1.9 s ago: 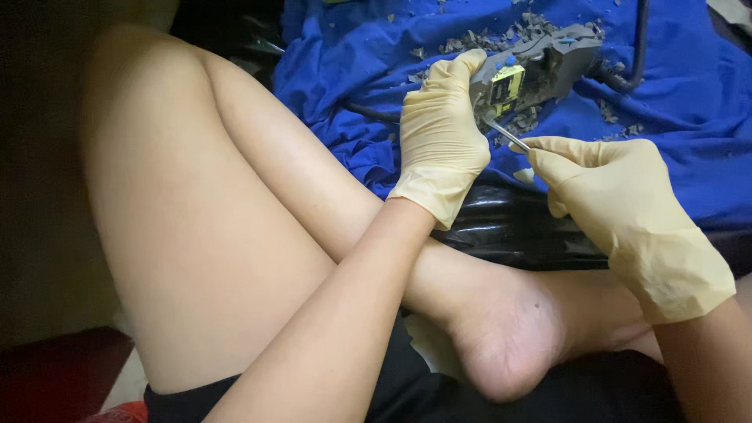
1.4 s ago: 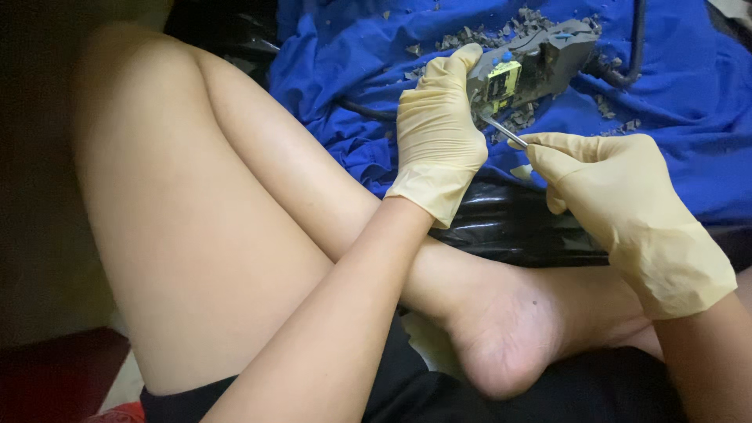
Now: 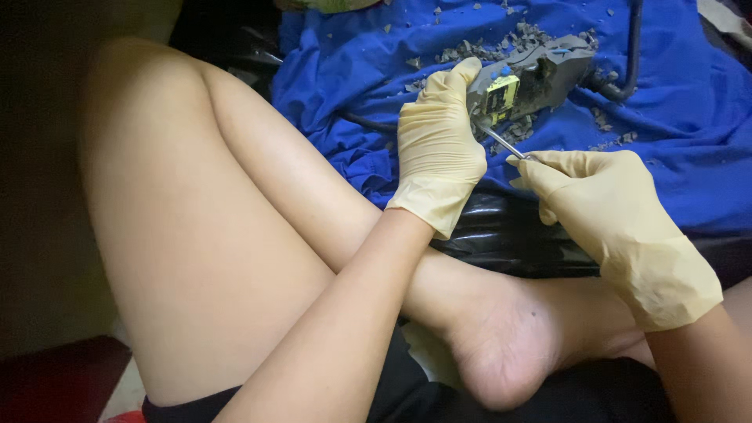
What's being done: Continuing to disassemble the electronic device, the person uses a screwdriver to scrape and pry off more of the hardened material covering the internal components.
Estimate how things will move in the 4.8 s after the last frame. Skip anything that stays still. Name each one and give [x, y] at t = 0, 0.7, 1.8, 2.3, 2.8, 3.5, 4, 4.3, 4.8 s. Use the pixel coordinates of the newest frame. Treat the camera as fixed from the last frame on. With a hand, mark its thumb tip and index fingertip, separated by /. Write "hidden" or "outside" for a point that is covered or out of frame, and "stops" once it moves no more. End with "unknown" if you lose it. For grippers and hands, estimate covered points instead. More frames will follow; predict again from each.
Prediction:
screwdriver: [522, 156] [522, 156] [530, 157] [534, 150] [536, 141] [535, 142] [522, 143] [519, 150] [528, 158]
left hand: [462, 136]/[477, 62] [465, 132]/[478, 62] [464, 132]/[478, 65] [466, 133]/[485, 73] [464, 136]/[487, 74] [468, 132]/[485, 73] [476, 134]/[484, 77] [470, 130]/[478, 69] [466, 131]/[482, 67]
right hand: [526, 163]/[517, 174] [522, 164]/[515, 175] [539, 153]/[528, 173] [545, 151]/[535, 157] [539, 136]/[541, 152] [534, 138]/[528, 147] [521, 143]/[529, 162] [518, 149]/[522, 166] [539, 165]/[541, 185]

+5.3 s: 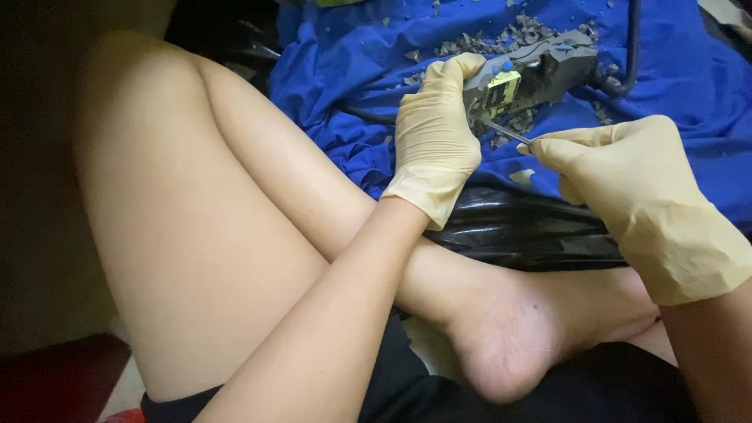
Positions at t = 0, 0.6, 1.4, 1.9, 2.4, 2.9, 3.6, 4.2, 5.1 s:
screwdriver: [528, 142] [526, 134] [503, 154] [504, 150] [512, 146] [501, 139] [493, 133] [505, 118] [535, 122]
left hand: [460, 131]/[482, 64] [460, 129]/[483, 65] [460, 121]/[478, 62] [456, 121]/[475, 54] [457, 122]/[475, 55] [475, 121]/[473, 56] [461, 116]/[475, 49] [459, 115]/[477, 47] [457, 122]/[477, 48]
right hand: [533, 145]/[536, 156] [521, 140]/[574, 154] [506, 162]/[501, 157] [516, 153]/[499, 158] [517, 142]/[510, 157] [510, 179]/[494, 153] [510, 137]/[507, 126] [536, 140]/[518, 103] [534, 140]/[530, 114]

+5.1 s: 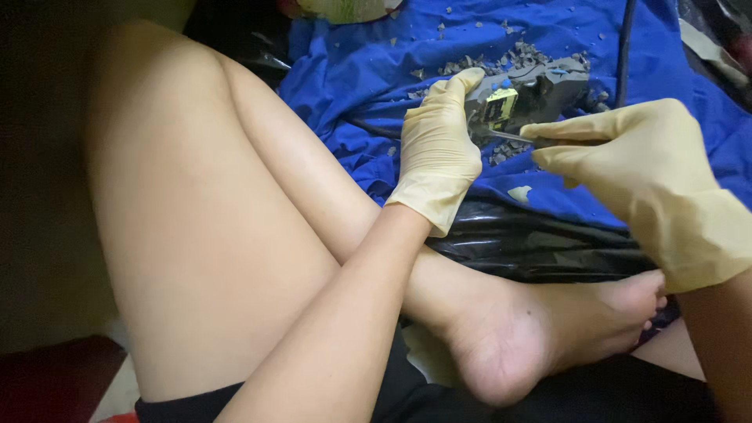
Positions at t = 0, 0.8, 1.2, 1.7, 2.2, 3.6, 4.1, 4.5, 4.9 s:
screwdriver: [535, 142] [534, 147] [529, 158] [529, 159] [529, 158] [520, 156] [524, 172] [532, 158] [531, 164]
right hand: [533, 159]/[530, 135] [530, 155]/[531, 150] [524, 166]/[526, 164] [526, 170]/[528, 162] [524, 169]/[529, 164] [522, 161]/[518, 167] [518, 178]/[520, 180] [550, 172]/[538, 163] [542, 161]/[516, 159]

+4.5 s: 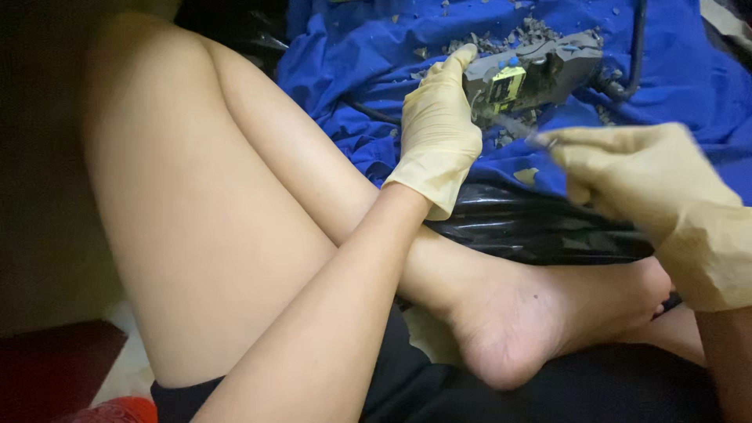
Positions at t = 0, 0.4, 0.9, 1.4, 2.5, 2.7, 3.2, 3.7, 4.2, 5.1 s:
screwdriver: [537, 137] [535, 142] [529, 139] [530, 134] [505, 146] [508, 143] [527, 135] [536, 139] [522, 138] [493, 137]
left hand: [458, 124]/[481, 50] [461, 125]/[485, 57] [463, 125]/[485, 64] [459, 128]/[481, 72] [454, 119]/[471, 68] [454, 110]/[469, 64] [453, 113]/[470, 58] [453, 115]/[472, 60] [456, 110]/[477, 59] [457, 109]/[472, 71]
right hand: [555, 151]/[543, 143] [546, 138]/[519, 138] [535, 138]/[521, 141] [531, 129]/[523, 136] [508, 151]/[493, 142] [509, 147]/[497, 136] [532, 146]/[521, 126] [544, 154]/[531, 133] [522, 135]/[516, 134] [496, 145]/[501, 130]

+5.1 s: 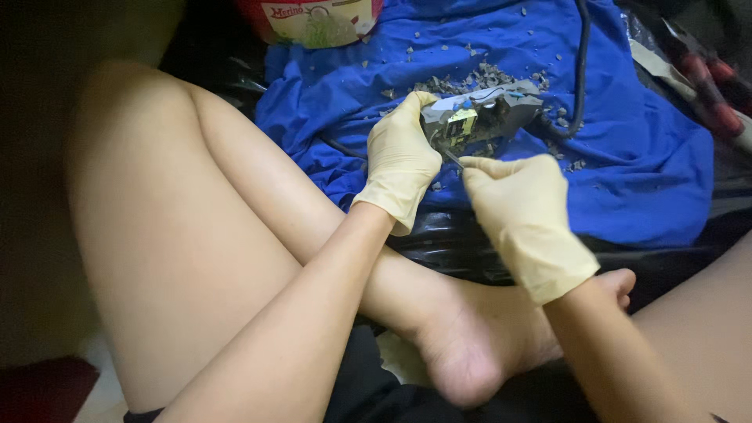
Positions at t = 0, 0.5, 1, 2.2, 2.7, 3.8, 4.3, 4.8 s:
screwdriver: [462, 166] [460, 173] [454, 166] [450, 155] [486, 162] [493, 161] [478, 156] [467, 177]
right hand: [464, 173]/[468, 160] [461, 182]/[465, 161] [465, 183]/[459, 155] [496, 180]/[457, 158] [500, 164]/[486, 147] [500, 165]/[490, 147] [492, 143]/[483, 148] [460, 193]/[471, 179]

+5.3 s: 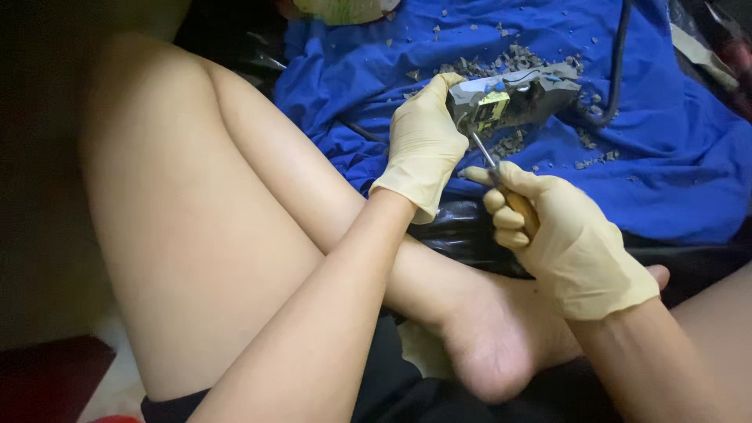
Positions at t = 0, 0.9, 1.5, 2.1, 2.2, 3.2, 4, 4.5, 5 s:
screwdriver: [496, 169] [500, 173] [486, 153] [494, 166] [494, 169] [504, 166] [484, 176] [473, 177] [471, 176]
right hand: [504, 162]/[471, 176] [510, 157]/[476, 177] [485, 149]/[478, 172] [497, 172]/[497, 151] [491, 176]/[492, 159] [506, 167]/[497, 178] [491, 173]/[466, 178] [466, 179]/[460, 202] [467, 176]/[458, 201]

